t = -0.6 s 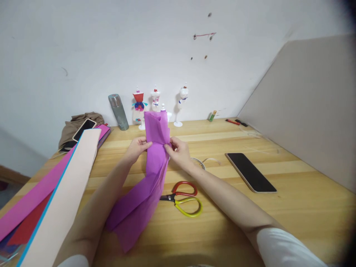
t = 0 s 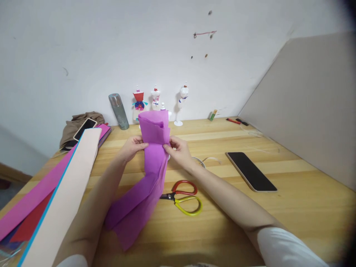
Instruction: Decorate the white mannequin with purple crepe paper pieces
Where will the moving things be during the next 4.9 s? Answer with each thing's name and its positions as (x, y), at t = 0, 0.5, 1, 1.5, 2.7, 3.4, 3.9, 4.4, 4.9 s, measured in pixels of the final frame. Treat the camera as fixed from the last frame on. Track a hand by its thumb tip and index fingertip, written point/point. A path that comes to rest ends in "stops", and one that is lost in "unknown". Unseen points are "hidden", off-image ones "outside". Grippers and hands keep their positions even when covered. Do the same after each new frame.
long purple crepe paper strip: (150, 180) (146, 188) (143, 191) (144, 191) (145, 192) (145, 192) (144, 189) stops
left hand: (152, 146)/(152, 141) (150, 148)/(152, 140) (147, 145)/(148, 141) (149, 147)/(152, 147) (160, 149)/(161, 151) (158, 148)/(155, 152) (157, 149)/(153, 156) (165, 156)/(161, 161) (163, 157)/(157, 161)
right hand: (164, 146)/(163, 147) (162, 148)/(159, 146) (163, 149)/(158, 147) (169, 144)/(164, 145) (159, 149)/(166, 153) (160, 151)/(167, 155) (161, 148)/(169, 154) (162, 144)/(174, 152) (162, 147)/(173, 154)

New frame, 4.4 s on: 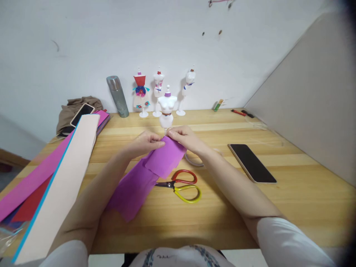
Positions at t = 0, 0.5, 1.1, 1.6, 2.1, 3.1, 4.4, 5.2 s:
long purple crepe paper strip: (145, 176) (146, 176) (145, 176) (147, 175) (141, 172) (143, 164) (147, 173) (145, 171)
left hand: (167, 145)/(162, 150) (165, 145)/(158, 150) (162, 141)/(159, 147) (160, 138)/(158, 140) (153, 132)/(152, 129) (142, 125)/(143, 121) (141, 120)/(141, 132) (152, 130)/(154, 133)
right hand: (164, 132)/(176, 141) (164, 134)/(176, 143) (164, 136)/(173, 144) (168, 134)/(169, 140) (165, 146)/(151, 129) (154, 123)/(153, 121) (159, 128)/(149, 132) (152, 130)/(157, 136)

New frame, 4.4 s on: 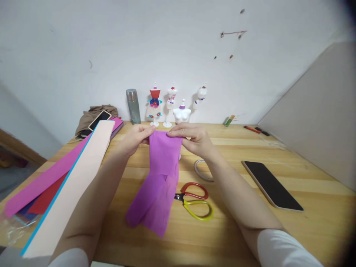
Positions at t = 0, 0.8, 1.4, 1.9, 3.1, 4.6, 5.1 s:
long purple crepe paper strip: (160, 178) (157, 177) (159, 180) (158, 181) (146, 148) hidden (125, 132)
scissors with red and yellow handles: (188, 199) (188, 199) (188, 199) (188, 199) (188, 199) (179, 196) (179, 148)
left hand: (159, 127)/(155, 138) (167, 136)/(168, 141) (167, 133)/(161, 142) (166, 133)/(159, 143) (133, 116)/(130, 117) unknown
right hand: (174, 136)/(165, 139) (167, 137)/(171, 144) (169, 137)/(173, 143) (169, 136)/(171, 141) (171, 133)/(177, 138) (188, 204)/(174, 195) (193, 166)/(165, 147)

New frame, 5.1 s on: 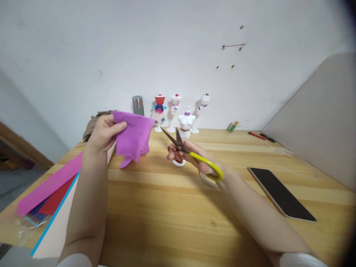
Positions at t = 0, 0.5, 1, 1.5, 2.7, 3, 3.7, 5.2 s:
long purple crepe paper strip: (133, 136) (141, 144) (148, 148) (147, 148) (149, 153) (149, 155) (149, 156) (144, 156)
scissors with red and yellow handles: (186, 152) (195, 155) (198, 154) (198, 155) (193, 159) (190, 160) (187, 164) (185, 162)
left hand: (129, 124)/(130, 121) (143, 125)/(146, 129) (151, 127)/(154, 135) (151, 128)/(155, 132) (148, 138)/(149, 139) (147, 141)/(149, 141) (146, 144)/(149, 147) (146, 141)/(148, 143)
right hand: (201, 170)/(172, 151) (216, 150)/(172, 154) (214, 145)/(169, 153) (211, 141)/(171, 152) (204, 145)/(170, 162) (199, 147)/(186, 169) (198, 152)/(190, 176) (189, 160)/(171, 166)

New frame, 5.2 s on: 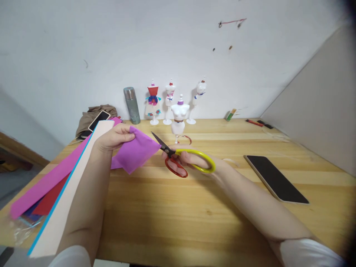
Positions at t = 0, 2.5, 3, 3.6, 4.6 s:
long purple crepe paper strip: (135, 151) (145, 154) stops
left hand: (136, 136)/(139, 138) (148, 141)/(151, 142) (147, 142)/(149, 142) (152, 143)/(153, 146) (153, 144)/(156, 145)
right hand: (181, 154)/(163, 161) (175, 151)/(174, 163) (171, 151)/(174, 159) (174, 150)/(170, 160) unknown

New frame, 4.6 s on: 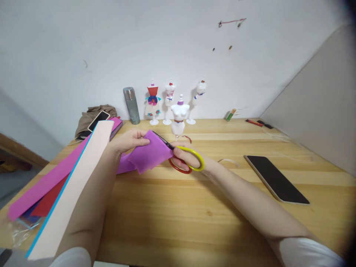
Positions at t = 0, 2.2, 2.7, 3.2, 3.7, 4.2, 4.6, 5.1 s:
long purple crepe paper strip: (146, 154) hidden (62, 146) (70, 154) (75, 160) (76, 164) (73, 166) (73, 166)
small purple crepe paper piece: hidden hidden (115, 135) (115, 139) (116, 142) (114, 137) (127, 123) (164, 137)
scissors with red and yellow handles: hidden (168, 177) (167, 181) (165, 185) (165, 185) (165, 185) (165, 184) (168, 183)

